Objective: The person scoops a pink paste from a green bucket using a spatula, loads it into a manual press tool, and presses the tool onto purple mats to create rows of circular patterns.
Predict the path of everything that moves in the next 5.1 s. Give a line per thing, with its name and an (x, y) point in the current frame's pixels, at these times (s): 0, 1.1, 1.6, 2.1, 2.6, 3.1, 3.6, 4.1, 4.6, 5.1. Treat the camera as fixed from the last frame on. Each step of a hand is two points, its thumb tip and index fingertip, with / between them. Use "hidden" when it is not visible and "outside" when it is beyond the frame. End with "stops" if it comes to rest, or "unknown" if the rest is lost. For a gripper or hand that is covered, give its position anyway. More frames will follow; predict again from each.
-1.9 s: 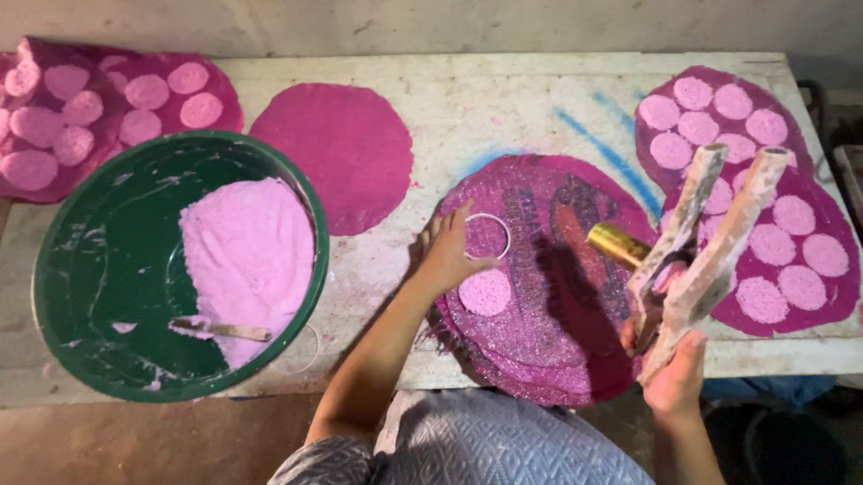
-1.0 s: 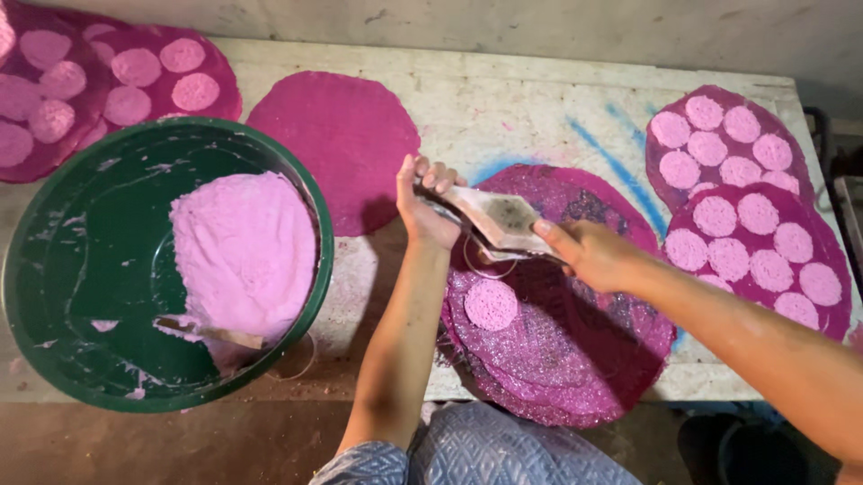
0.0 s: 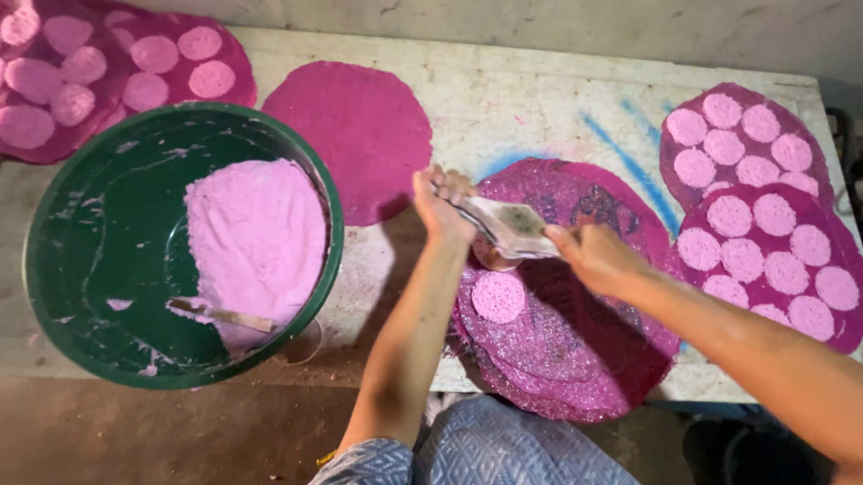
wooden hand press with brass barrel: (507, 226) hidden (437, 346) (22, 307) (47, 337) (40, 338) outside (71, 293) (65, 277) (30, 289)
paste-covered spatula: (224, 315) (224, 315) (224, 315) (224, 315) (215, 318) (207, 322) (258, 335) (26, 290) (44, 280) (112, 274)
left hand: (431, 164)/(437, 182) (508, 299)/(504, 244) (421, 298)/(421, 261) (91, 332)/(73, 317) (94, 338)/(75, 326) (89, 332)/(58, 325) (53, 312)/(26, 307) (119, 296)/(95, 281) (111, 289)/(54, 245) (75, 295)/(38, 268)
right hand: (554, 229)/(568, 266) outside/(628, 468) (550, 323)/(566, 310) (246, 287)/(235, 257) (245, 324)/(231, 308) (268, 319)/(252, 314) (322, 330)/(314, 310) (160, 283)/(136, 267) (134, 267)/(130, 254) (212, 286)/(193, 250)

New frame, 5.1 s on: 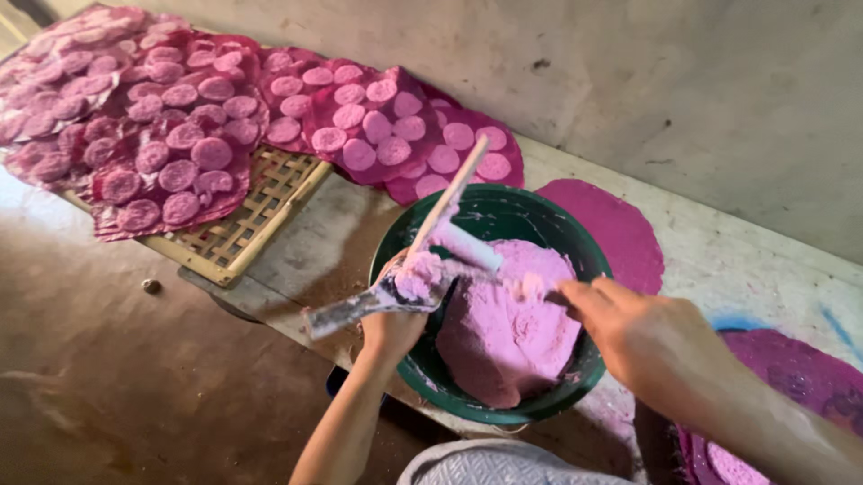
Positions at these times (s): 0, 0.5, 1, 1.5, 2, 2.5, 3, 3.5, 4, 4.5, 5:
wooden hand press with brass barrel: (418, 269) (436, 253) (449, 269) (445, 291) (452, 298) (452, 298) (413, 246) (413, 237) (422, 250) (474, 258) (790, 444)
paste-covered spatula: (526, 287) (523, 289) (525, 309) (496, 322) (482, 323) (478, 326) (467, 340) (487, 317) (533, 222) (541, 331) (557, 301)
left hand: (444, 286)/(428, 257) (452, 281)/(436, 255) (459, 279)/(430, 227) (464, 323)/(461, 289) (469, 325)/(476, 297) (456, 328)/(449, 273) (430, 275)/(414, 243) (437, 273)/(422, 240) (415, 312)/(427, 271) (474, 333)/(483, 309) (680, 445)/(674, 418)
right hand: (588, 324)/(568, 290) (545, 329)/(537, 307) (573, 329)/(561, 319) (581, 363)/(563, 342) (524, 344)/(523, 332) (516, 345)/(516, 331) (508, 362)/(493, 334) (525, 348)/(512, 320) (572, 250)/(559, 222) (575, 341)/(553, 298) outside

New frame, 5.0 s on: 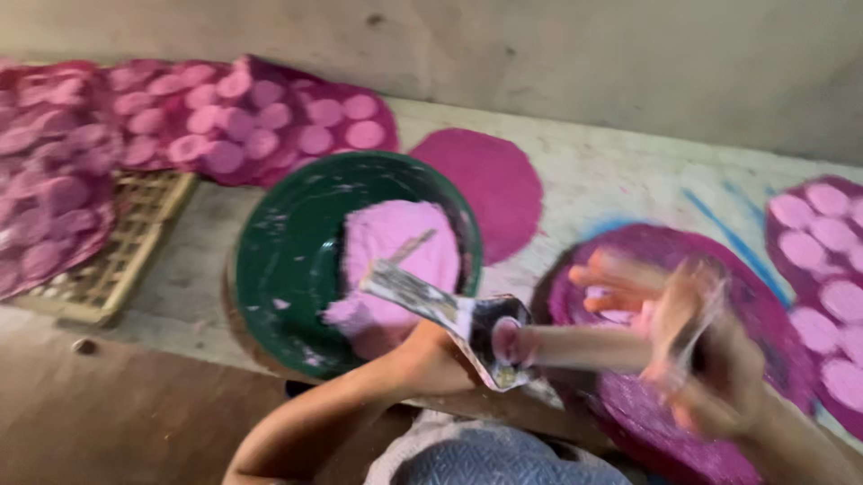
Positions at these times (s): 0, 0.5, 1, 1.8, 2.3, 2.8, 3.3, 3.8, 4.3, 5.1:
wooden hand press with brass barrel: (566, 344) (661, 404) (702, 350) (681, 287) (762, 320) outside outside outside outside (694, 304)
white ring mold: (614, 299) (614, 299) (614, 299) (614, 299) (614, 299) (614, 299) (614, 299) (618, 360) (621, 303) (629, 303)
left hand: (509, 370)/(504, 346) (665, 439)/(674, 416) (626, 259)/(682, 226) (605, 194)/(623, 195) (605, 216)/(610, 218) (562, 332)/(560, 304) (610, 382)/(620, 349) (623, 391)/(621, 325) (625, 336)/(611, 269) (601, 213)/(621, 214)
right hand: (652, 365)/(644, 281) (707, 442)/(727, 366) (804, 393)/(713, 399) (736, 326)/(708, 362) (827, 404)/(716, 354) outside/(772, 404) outside/(786, 426) outside/(801, 439) outside/(779, 418) (756, 339)/(727, 383)

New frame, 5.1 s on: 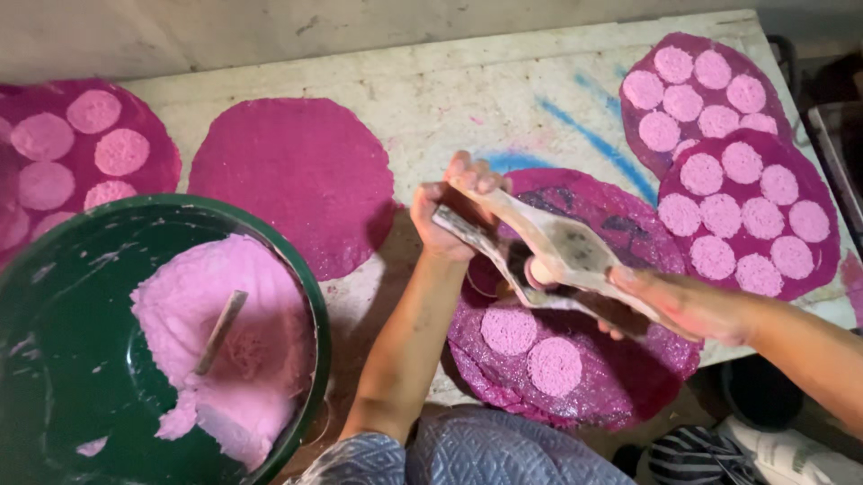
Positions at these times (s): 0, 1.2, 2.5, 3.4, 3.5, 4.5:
wooden hand press with brass barrel: (553, 260) (518, 251) (674, 289) (679, 315) (679, 316) (670, 318)
white ring mold: (494, 271) (494, 271) (509, 274) (511, 289) (516, 293) (531, 308)
left hand: (429, 185)/(453, 178) (420, 173)/(437, 175) (515, 295)/(523, 272) (484, 301)/(490, 238) (486, 302)/(496, 246) (488, 305)/(511, 275)
right hand: (617, 276)/(601, 316) (562, 269)/(561, 302) (696, 352)/(635, 317) (706, 380)/(646, 344) (707, 383)/(647, 345) (696, 378)/(641, 344)

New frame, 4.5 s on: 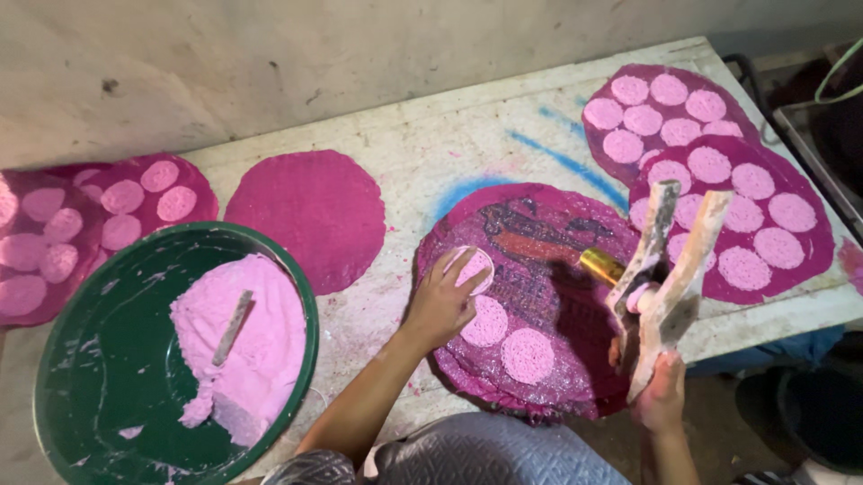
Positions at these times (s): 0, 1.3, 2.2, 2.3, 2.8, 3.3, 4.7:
wooden hand press with brass barrel: (651, 296) (680, 306) (586, 285) (611, 288) (712, 340) (672, 298) (472, 264)
white ring mold: (469, 269) (423, 323) (420, 334) (454, 286) (473, 294) stops
purple mat with dark print showing: (537, 299) (537, 299) (537, 299) (537, 299) (537, 299) (534, 280) (525, 291)
left hand: (476, 300)/(493, 270) (436, 348)/(394, 294) (406, 373)/(413, 364) (439, 323)/(439, 315) (462, 221)/(457, 205) (441, 321)/(438, 299) (372, 229)/(395, 241)
right hand: (681, 351)/(631, 328) (709, 370)/(664, 327) (620, 345)/(574, 322) (643, 349)/(591, 328) (728, 407)/(691, 362) (693, 356)/(640, 327) (509, 263)/(533, 272)

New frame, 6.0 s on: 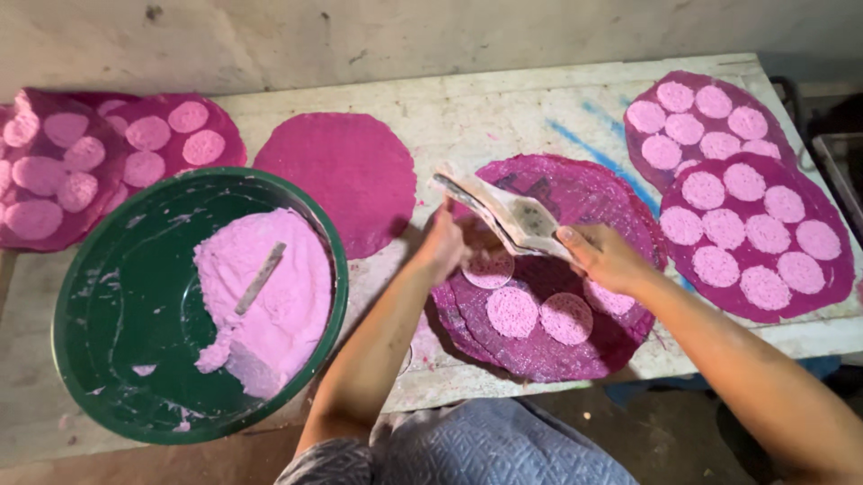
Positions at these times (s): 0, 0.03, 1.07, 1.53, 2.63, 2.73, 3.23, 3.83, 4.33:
wooden hand press with brass barrel: (515, 222) (516, 222) (649, 263) (548, 321) (252, 377) (217, 374) (178, 372) (53, 367) (52, 367)
paste-covered spatula: (260, 278) (260, 278) (260, 278) (260, 278) (260, 278) (260, 278) (252, 299) (242, 325) (250, 309)
white ring mold: (488, 265) (488, 265) (488, 249) (502, 220) (502, 220) (502, 220) (502, 220) (502, 220) hidden
left hand: (439, 196)/(463, 197) (446, 205)/(456, 204) (493, 280)/(476, 204) (515, 362)/(546, 298) (235, 437)/(276, 401) (236, 424)/(262, 394) (181, 434)/(191, 391) (115, 379)/(73, 362) (111, 365)/(44, 358)
right hand: (560, 232)/(563, 259) (561, 233)/(565, 261) (676, 311)/(622, 303) (593, 384)/(607, 350) (314, 287)/(289, 279) (278, 313)/(230, 281) (227, 362)/(120, 388) (261, 304)/(239, 286) (274, 305)/(260, 299)

